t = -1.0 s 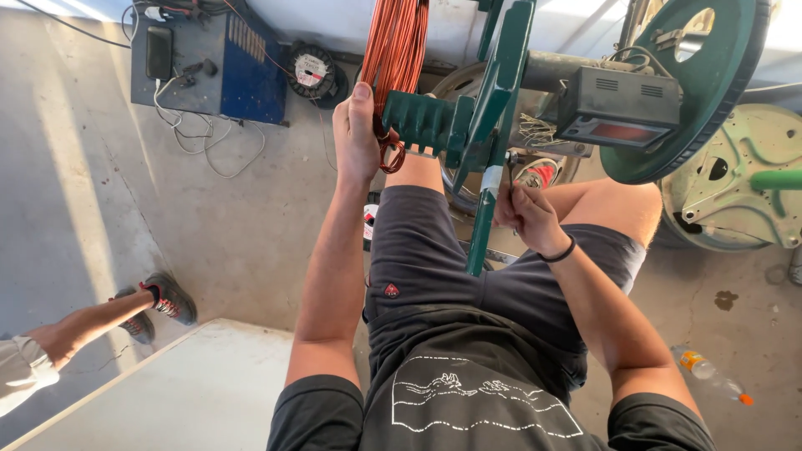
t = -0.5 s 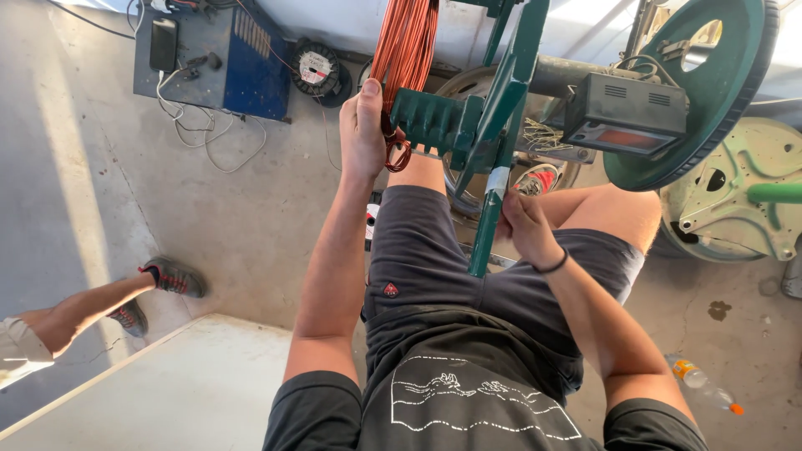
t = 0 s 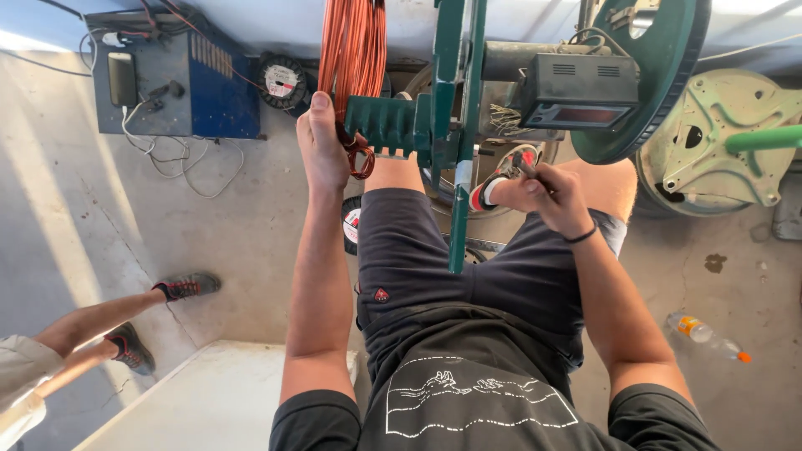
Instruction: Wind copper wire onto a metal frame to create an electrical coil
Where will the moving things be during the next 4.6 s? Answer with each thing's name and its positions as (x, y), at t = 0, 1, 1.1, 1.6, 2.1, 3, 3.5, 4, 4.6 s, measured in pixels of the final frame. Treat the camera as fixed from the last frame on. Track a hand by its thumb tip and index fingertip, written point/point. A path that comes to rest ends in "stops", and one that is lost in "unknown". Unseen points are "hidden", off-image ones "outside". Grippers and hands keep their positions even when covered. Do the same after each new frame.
copper wire coil: (352, 73) (354, 64) (354, 66) (352, 68) (347, 75) (336, 77) (334, 69) (339, 71) (332, 58)
green metal winding frame: (439, 115) (439, 115) (439, 115) (439, 115) (438, 114) (430, 98) (430, 87) (431, 87) (406, 74)
small metal wrench: (536, 177) hidden hidden (536, 146) (536, 146) (536, 146) (536, 146) (536, 146) hidden
left hand: (322, 96)/(365, 138) (324, 95)/(368, 140) (322, 95)/(368, 141) (323, 98)/(366, 142) (317, 94)/(341, 139) (308, 61)/(347, 111) (308, 49)/(348, 97) (313, 41)/(352, 82) (327, 75)/(354, 64)
right hand: (526, 176)/(521, 181) (568, 111)/(571, 113) (562, 110)/(564, 112) (501, 173)/(505, 157) (415, 173)/(416, 164) (416, 178)/(421, 179) (414, 185)/(424, 170) (417, 180)/(426, 165) (414, 193)/(422, 162)

